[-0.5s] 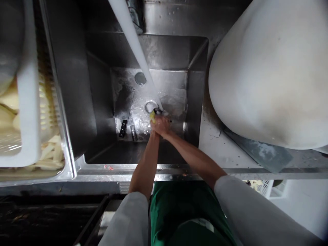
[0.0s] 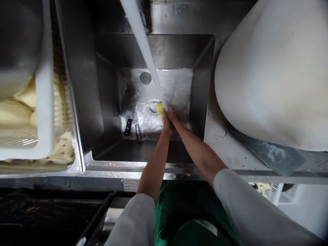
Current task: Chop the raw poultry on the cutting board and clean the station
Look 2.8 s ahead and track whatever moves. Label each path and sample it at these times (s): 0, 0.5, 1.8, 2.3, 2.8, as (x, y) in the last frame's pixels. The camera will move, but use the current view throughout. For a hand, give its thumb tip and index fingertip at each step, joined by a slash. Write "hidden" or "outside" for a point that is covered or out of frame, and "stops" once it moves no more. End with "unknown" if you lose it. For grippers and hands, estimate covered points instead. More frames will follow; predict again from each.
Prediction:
yellow and dark grey cleaning cloth: (161, 110) (169, 119) (163, 96) (156, 81) (160, 88)
right hand: (166, 111)/(167, 110) (167, 107)/(168, 110) (194, 62)/(183, 53) (159, 56)/(165, 43) unknown

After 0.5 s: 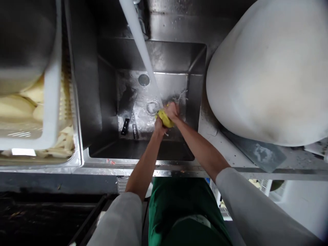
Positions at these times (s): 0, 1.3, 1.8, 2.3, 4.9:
yellow and dark grey cleaning cloth: (165, 118) (159, 95) (153, 81) (156, 87) (160, 112)
left hand: (162, 110)/(167, 111) (146, 96)/(139, 88) (155, 71)/(147, 59) (160, 88)/(160, 60) (162, 105)/(156, 107)
right hand: (163, 107)/(164, 110) (186, 66)/(177, 58) (156, 60)/(161, 49) unknown

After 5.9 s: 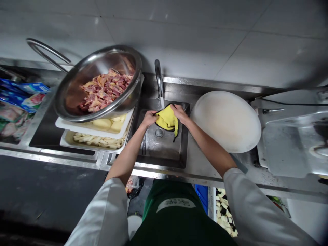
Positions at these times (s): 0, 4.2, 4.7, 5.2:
yellow and dark grey cleaning cloth: (167, 120) (170, 135) (161, 137) (164, 132)
left hand: (160, 116)/(161, 115) (165, 137)/(166, 137) (163, 134)/(166, 136) (165, 126)/(164, 129)

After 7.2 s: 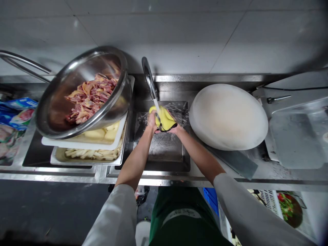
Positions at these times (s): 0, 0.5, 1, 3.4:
yellow and dark grey cleaning cloth: (164, 118) (165, 138) (164, 140) (293, 125)

